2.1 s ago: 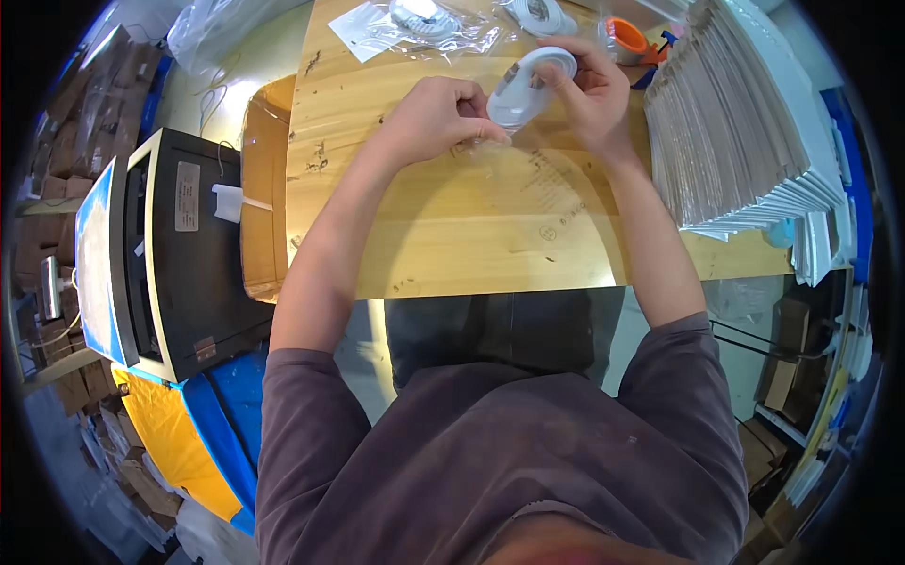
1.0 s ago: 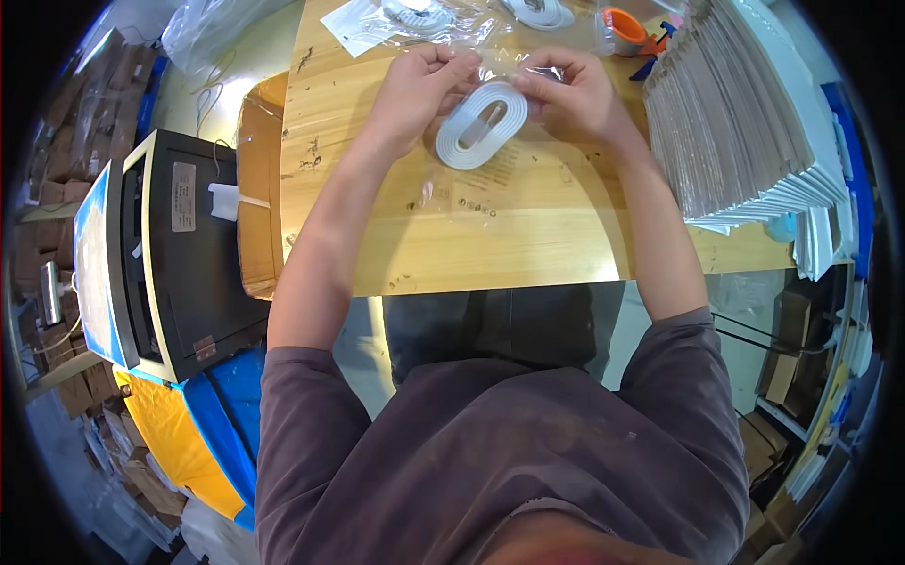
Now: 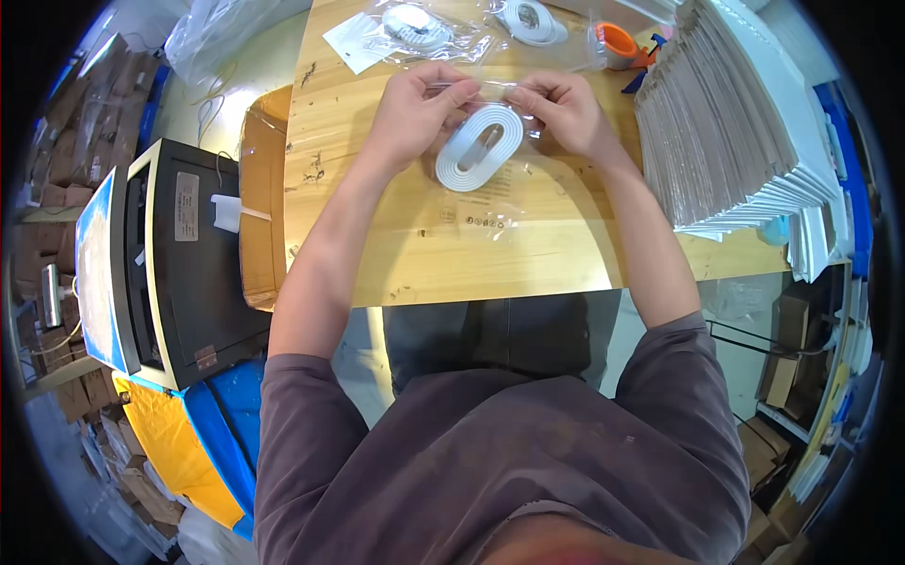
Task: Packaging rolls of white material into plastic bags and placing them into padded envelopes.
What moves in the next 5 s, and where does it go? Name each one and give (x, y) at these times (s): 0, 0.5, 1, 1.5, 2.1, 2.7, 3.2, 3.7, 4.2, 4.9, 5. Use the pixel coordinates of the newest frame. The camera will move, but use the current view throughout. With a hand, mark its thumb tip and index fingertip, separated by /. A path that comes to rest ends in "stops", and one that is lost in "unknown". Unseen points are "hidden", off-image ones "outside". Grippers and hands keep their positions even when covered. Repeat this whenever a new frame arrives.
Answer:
white roll in clear plastic bag: (479, 147) (543, 93) (569, 103) (497, 171) (510, 142) stops
strip of white shipping labels: (358, 42) (358, 42) (358, 42) (413, 54) (422, 73) (430, 67) (425, 76) (427, 74) (429, 84) (429, 99) (433, 99)
left hand: (472, 84)/(471, 87) (470, 132)/(476, 134) (401, 60)/(388, 42) (408, 80)/(381, 39) (392, 98)/(380, 63) (395, 88)/(395, 50) (382, 100)/(387, 72) (378, 84)/(368, 58) (405, 107)/(372, 75) (420, 116)/(409, 91) (427, 106)/(420, 86)
right hand: (513, 94)/(510, 110) (557, 56)/(534, 65) (574, 55)/(538, 43) (492, 105)/(483, 95) (519, 79)/(518, 69) (526, 79)/(517, 72) (524, 82)/(514, 75) (514, 91)/(505, 83) (502, 105)/(491, 94) (496, 121)/(478, 114) (492, 129)/(471, 125)

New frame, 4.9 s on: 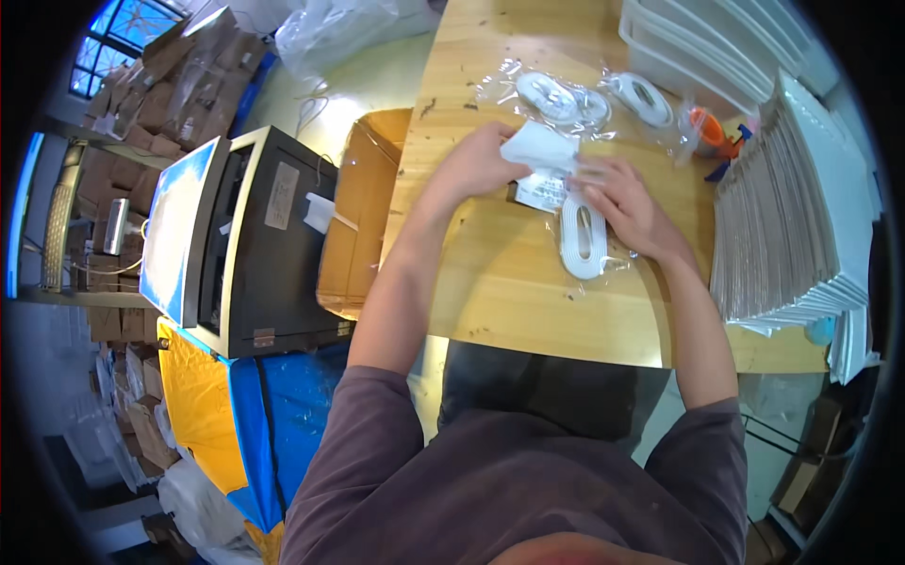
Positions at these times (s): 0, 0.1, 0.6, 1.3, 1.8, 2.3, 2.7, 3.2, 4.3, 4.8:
white roll in clear plastic bag: (583, 234) (583, 234) (583, 234) (583, 234) (583, 234) (583, 234) (583, 234) (583, 234) (586, 241) (590, 254)
strip of white shipping labels: (540, 161) (545, 163) (514, 145) (541, 175) (525, 197) (527, 209) (528, 205) (566, 190) (435, 163) (435, 163)
left hand: (526, 172)/(518, 145) (535, 165)/(530, 143) (494, 129)/(482, 93) (541, 146)/(544, 143) (531, 174)/(538, 161) (537, 186)/(542, 178) (532, 181)/(536, 173) (561, 160)/(564, 152) (536, 156)/(531, 133) (548, 194)/(545, 180)
right hand: (593, 192)/(578, 182) (589, 199)/(571, 191) (586, 204)/(568, 189) (586, 213)/(582, 152) (589, 226)/(587, 192) (589, 257)/(581, 212) (592, 260)/(576, 226) (599, 176)/(574, 178) (600, 222)/(593, 192) (595, 203)/(600, 166)

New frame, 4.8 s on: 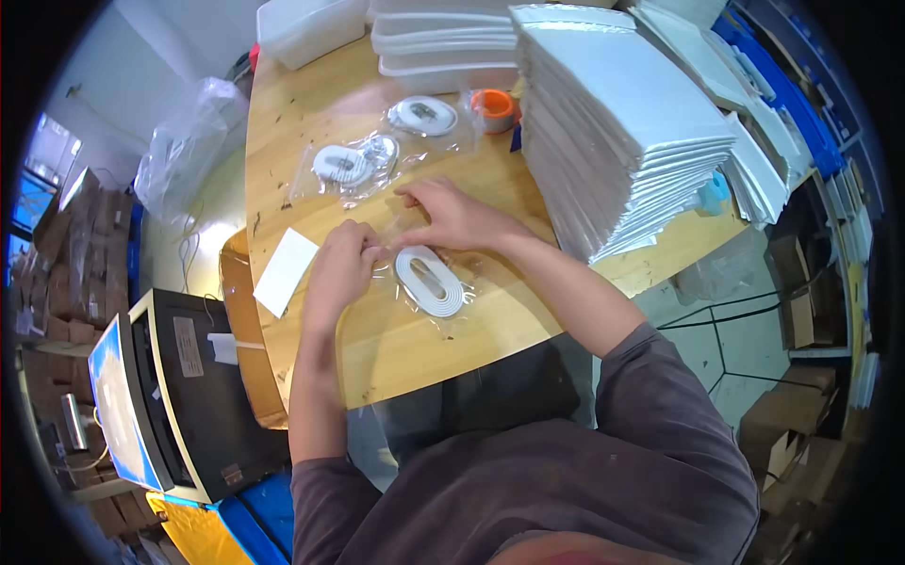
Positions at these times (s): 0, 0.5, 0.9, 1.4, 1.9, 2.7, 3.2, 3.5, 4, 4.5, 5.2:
white roll in clear plastic bag: (427, 280) (379, 225) (420, 158) (439, 136) (400, 181) (404, 231) (393, 246) (418, 177) (414, 194) hidden hidden
white padded envelope: (622, 78) (622, 78) (622, 78) (386, 127) (409, 266) (398, 314) (402, 307) (401, 288) (392, 285) (391, 285) (395, 264)
left hand: (375, 248)/(368, 238) (359, 213)/(360, 204) (509, 4)/(480, 3) (328, 103)/(317, 61) (370, 235)/(371, 213) (389, 238)/(389, 236) (384, 217)/(379, 220) (377, 226)/(368, 223) (382, 208)/(374, 209) (385, 205)/(382, 211) (363, 197)/(341, 154)
right hand: (414, 234)/(404, 199) (393, 216)/(379, 199) (420, 162)/(410, 133) (426, 163)/(429, 128) (427, 164)/(421, 140) (408, 211)/(403, 204) (401, 225)/(393, 209) (426, 151)/(427, 133) (416, 183)/(414, 172) (406, 226)/(415, 226) (476, 116)/(463, 115)

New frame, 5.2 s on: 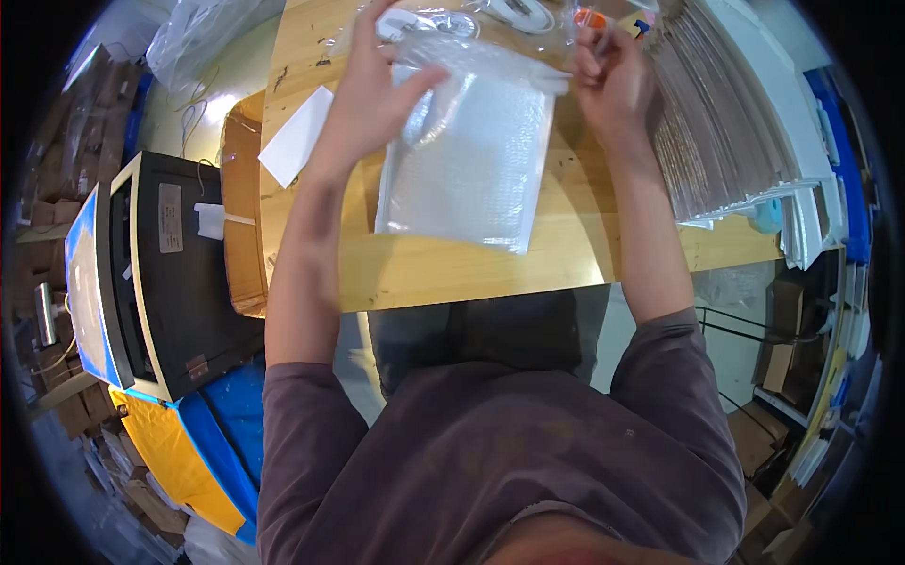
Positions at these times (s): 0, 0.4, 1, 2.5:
white padded envelope: (465, 153) (459, 117) (472, 141) outside
white roll in clear plastic bag: (406, 24) (406, 24) (406, 24) (494, 53)
left hand: (439, 67)/(426, 11) (410, 61)/outside (401, 64)/(397, 41) (450, 50)/(464, 51)
right hand: (599, 31)/(582, 24) (521, 61)/(513, 59) (530, 52)/(521, 53) (489, 67)/(493, 41)

